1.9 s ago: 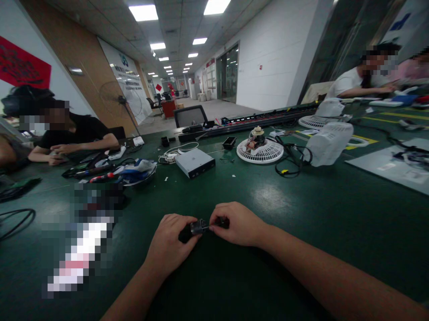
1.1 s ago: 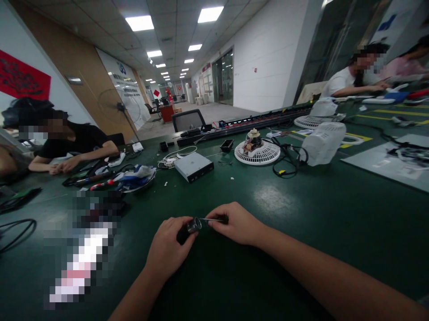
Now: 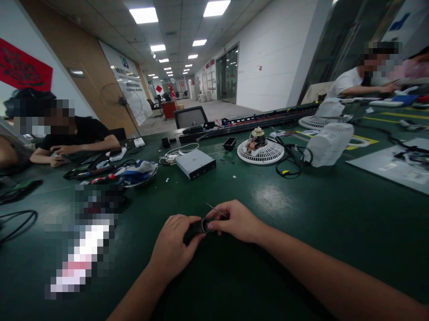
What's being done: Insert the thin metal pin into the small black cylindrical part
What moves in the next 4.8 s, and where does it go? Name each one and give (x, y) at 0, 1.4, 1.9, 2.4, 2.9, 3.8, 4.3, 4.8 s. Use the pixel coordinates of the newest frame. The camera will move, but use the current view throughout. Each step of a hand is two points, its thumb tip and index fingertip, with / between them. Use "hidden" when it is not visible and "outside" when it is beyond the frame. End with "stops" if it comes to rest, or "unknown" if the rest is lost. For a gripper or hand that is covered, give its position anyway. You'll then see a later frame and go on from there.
small black cylindrical part: (195, 229) (195, 228) (190, 228) (191, 231) (187, 225) (196, 234) stops
thin metal pin tool with black handle: (219, 212) (215, 217) (218, 222) (218, 220) (213, 230) (219, 217) (217, 224) (216, 218)
left hand: (199, 233)/(201, 223) (197, 232)/(198, 221) (194, 231)/(196, 221) (196, 233)/(199, 224) (189, 228)/(189, 217) (202, 239)/(203, 226) (203, 239)/(206, 227) (207, 241)/(207, 229)
right hand: (208, 229)/(205, 223) (213, 221)/(209, 214) (216, 226)/(210, 225) (215, 225)/(211, 225) (211, 246)/(211, 231) (208, 227)/(211, 224) (209, 230)/(209, 226) (207, 231)/(209, 227)

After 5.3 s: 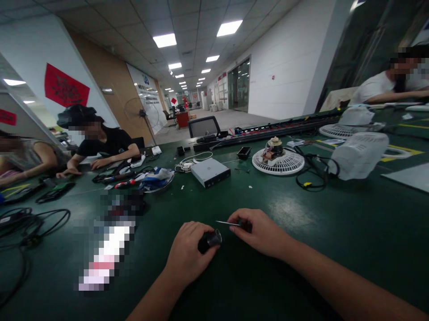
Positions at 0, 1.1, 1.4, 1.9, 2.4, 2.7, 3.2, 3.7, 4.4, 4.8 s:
small black cylindrical part: (210, 240) (209, 241) (211, 242) (203, 234) (210, 240) (212, 243) (214, 244) (202, 232) (207, 238) (207, 238)
thin metal pin tool with black handle: (237, 225) (231, 232) (235, 232) (233, 232) (233, 230) (233, 231) (232, 231) (234, 227) (233, 231) (234, 233)
small round end cap: (219, 236) (219, 239) (229, 243) (224, 240) (219, 238) (220, 240) (223, 240) (209, 229) (215, 236) (214, 236)
left hand: (214, 245)/(215, 235) (213, 246)/(215, 236) (216, 248)/(218, 238) (207, 237)/(207, 225) (211, 242)/(219, 230) (218, 245)/(223, 232) (219, 247)/(225, 234) (207, 235)/(208, 225) (208, 241)/(215, 230) (209, 240)/(215, 229)
right hand: (233, 229)/(228, 228) (235, 236)/(228, 235) (235, 237)/(229, 236) (230, 257)/(231, 241) (225, 235)/(221, 234) (224, 239)/(222, 237) (224, 241)/(222, 235) (232, 232)/(227, 230) (232, 236)/(227, 235) (231, 237)/(227, 236)

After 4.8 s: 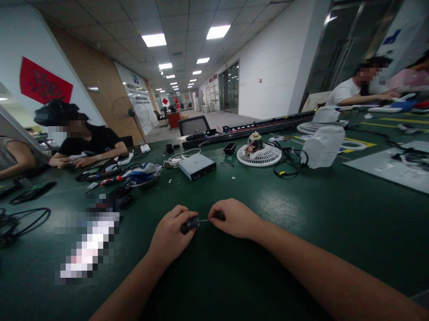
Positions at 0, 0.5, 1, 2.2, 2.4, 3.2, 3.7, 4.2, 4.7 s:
thin metal pin tool with black handle: (215, 218) (214, 217) (214, 217) (215, 216) (216, 206) (212, 212) (214, 211) (211, 217) (215, 211)
small round end cap: (198, 222) (199, 220) (199, 222) (207, 214) (207, 215) (200, 214) (202, 218) (203, 227) (197, 219)
left hand: (193, 226)/(198, 216) (195, 226)/(199, 213) (194, 226)/(200, 214) (193, 226)/(200, 214) (192, 223)/(195, 211) (194, 225)/(195, 216) (199, 229)/(199, 215) (200, 231)/(204, 221) (192, 225)/(195, 214)
right hand: (213, 221)/(209, 222) (210, 223)/(207, 224) (210, 219)/(207, 221) (213, 217)/(215, 220) (212, 209)/(214, 211) (207, 218)/(204, 212) (207, 219)/(203, 215) (205, 227)/(205, 222) (212, 213)/(210, 214)

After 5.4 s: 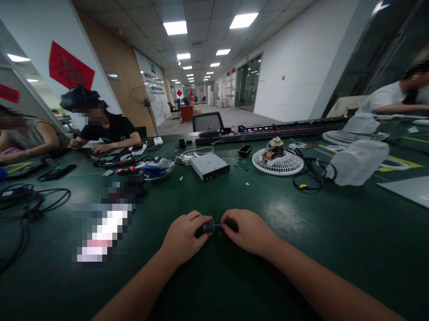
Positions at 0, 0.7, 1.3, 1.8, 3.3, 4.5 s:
small black cylindrical part: (206, 228) (201, 221) (201, 234) (205, 239) (200, 227) (202, 223)
thin metal pin tool with black handle: (227, 224) (230, 231) (231, 210) (223, 223) (223, 222) (227, 218)
small round end cap: (220, 235) (218, 226) (216, 217) (211, 239) (207, 227) (213, 222)
left hand: (208, 232)/(213, 220) (198, 225)/(204, 212) (206, 231)/(198, 240) (207, 239)/(202, 244) (203, 230)/(205, 224) (201, 227)/(201, 219)
right hand: (225, 225)/(223, 227) (224, 232)/(225, 239) (219, 220)/(217, 216) (210, 241)/(212, 229) (223, 226)/(216, 224) (222, 224)/(223, 223)

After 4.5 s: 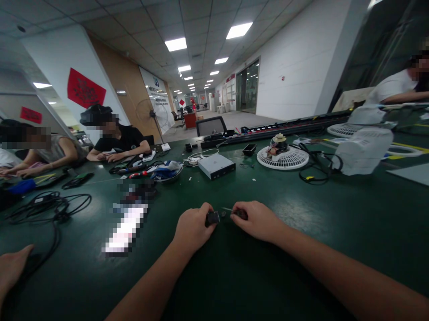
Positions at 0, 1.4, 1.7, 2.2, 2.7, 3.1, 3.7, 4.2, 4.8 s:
small black cylindrical part: (212, 218) (217, 223) (216, 226) (217, 227) (210, 217) (211, 219) (212, 219) (208, 216) (213, 221)
left hand: (212, 222)/(212, 215) (223, 230)/(222, 218) (221, 231)/(223, 221) (222, 234)/(224, 220) (215, 222)/(215, 214) (213, 221)/(215, 212) (215, 223)/(217, 213) (211, 218)/(212, 211) (218, 226)/(219, 215)
right hand: (232, 217)/(233, 217) (227, 221)/(227, 217) (226, 224)/(229, 225) (227, 225)/(224, 222) (233, 215)/(232, 213) (232, 219)/(230, 218) (231, 219)/(229, 218) (227, 221)/(229, 218) (226, 219)/(224, 217)

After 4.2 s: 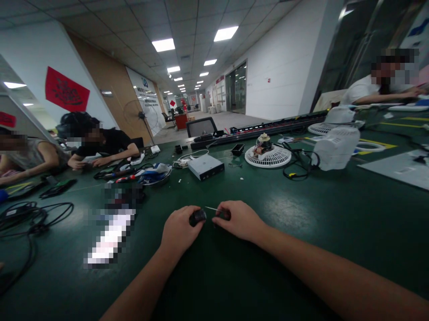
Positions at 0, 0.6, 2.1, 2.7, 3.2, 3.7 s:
small black cylindrical part: (198, 218) (203, 222) (205, 227) (204, 224) stops
thin metal pin tool with black handle: (220, 212) (223, 216) (220, 219) (222, 220) (225, 215) (223, 220)
left hand: (200, 219)/(201, 212) (208, 227)/(208, 216) (213, 235)/(212, 223) (211, 230)/(210, 220) (207, 228)/(206, 219) (206, 226)/(208, 217)

